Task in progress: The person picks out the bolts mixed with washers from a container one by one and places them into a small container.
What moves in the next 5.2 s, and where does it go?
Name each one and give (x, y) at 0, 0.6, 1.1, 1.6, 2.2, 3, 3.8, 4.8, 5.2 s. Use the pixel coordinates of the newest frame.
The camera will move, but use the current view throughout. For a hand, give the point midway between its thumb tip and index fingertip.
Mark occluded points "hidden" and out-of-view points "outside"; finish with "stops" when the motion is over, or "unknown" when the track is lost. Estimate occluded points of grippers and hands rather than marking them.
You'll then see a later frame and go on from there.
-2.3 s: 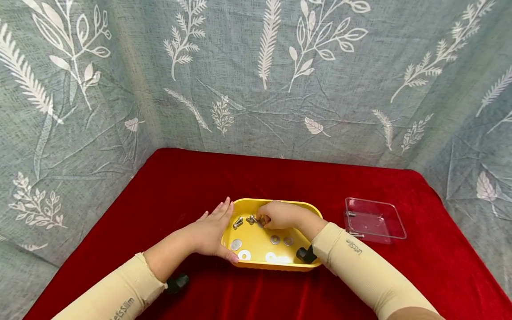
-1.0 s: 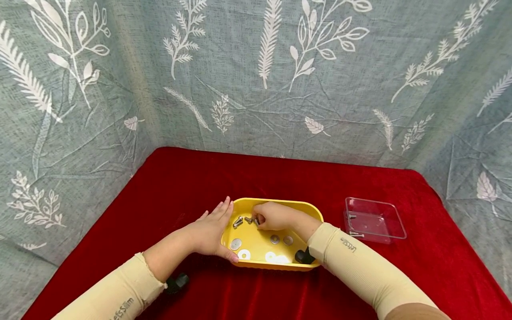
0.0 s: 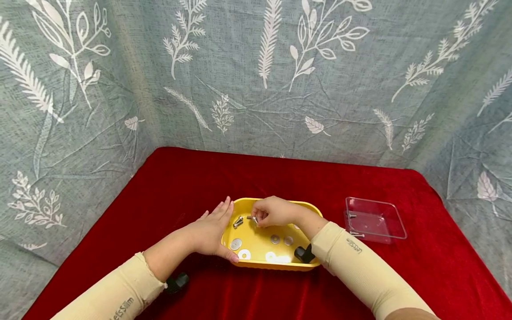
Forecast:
silver bolt: (255, 220) (255, 205) (279, 189) (309, 178) (346, 177) (368, 192) hidden (353, 219) (353, 219)
right hand: (246, 221) (246, 206) (269, 192) (298, 182) (333, 180) (354, 193) (356, 199) (327, 186) (299, 188)

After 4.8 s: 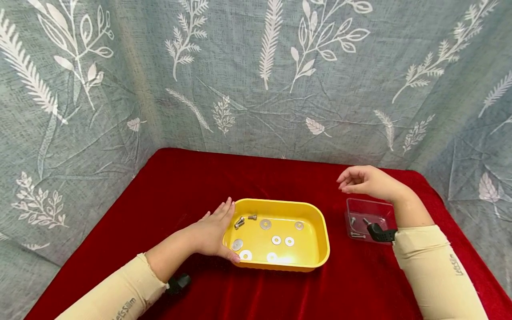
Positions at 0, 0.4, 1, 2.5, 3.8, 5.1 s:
right hand: (328, 187) (300, 189) (271, 195) (248, 224) (237, 222) (234, 216)

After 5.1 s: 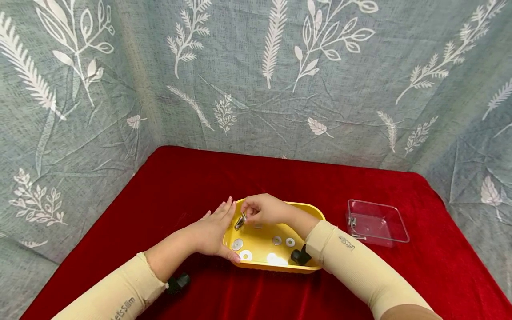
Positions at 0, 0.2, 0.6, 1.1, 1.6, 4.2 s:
silver bolt: (243, 216) (244, 211) (250, 207) (276, 192) (320, 183) (359, 217)
right hand: (235, 217) (235, 212) (241, 207) (266, 194) (307, 187) (346, 192)

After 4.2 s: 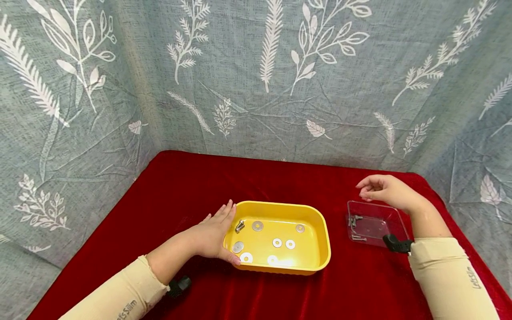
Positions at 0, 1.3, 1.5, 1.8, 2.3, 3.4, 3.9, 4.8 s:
right hand: (345, 193) (270, 193) (261, 197) (248, 206) (237, 219) (231, 228) stops

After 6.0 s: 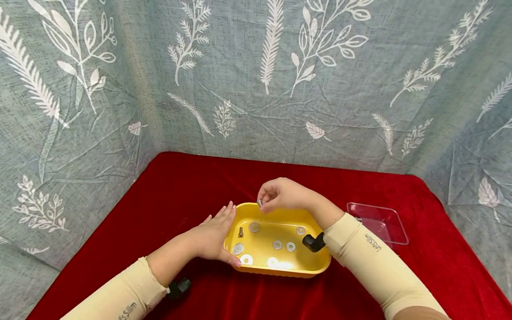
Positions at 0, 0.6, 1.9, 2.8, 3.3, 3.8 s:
silver bolt: (260, 204) (296, 194) (365, 202) (370, 220) stops
right hand: (251, 206) (285, 197) (351, 203) (353, 202) (329, 192) (285, 190)

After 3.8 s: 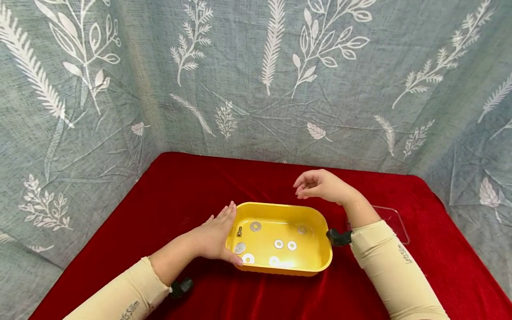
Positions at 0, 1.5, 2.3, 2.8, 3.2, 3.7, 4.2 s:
silver bolt: (239, 231) (239, 231) (241, 229) (244, 227) (247, 215) (265, 197) (301, 184)
right hand: (285, 191) (232, 228) (232, 229) (236, 227) (239, 215) (255, 198) (290, 186)

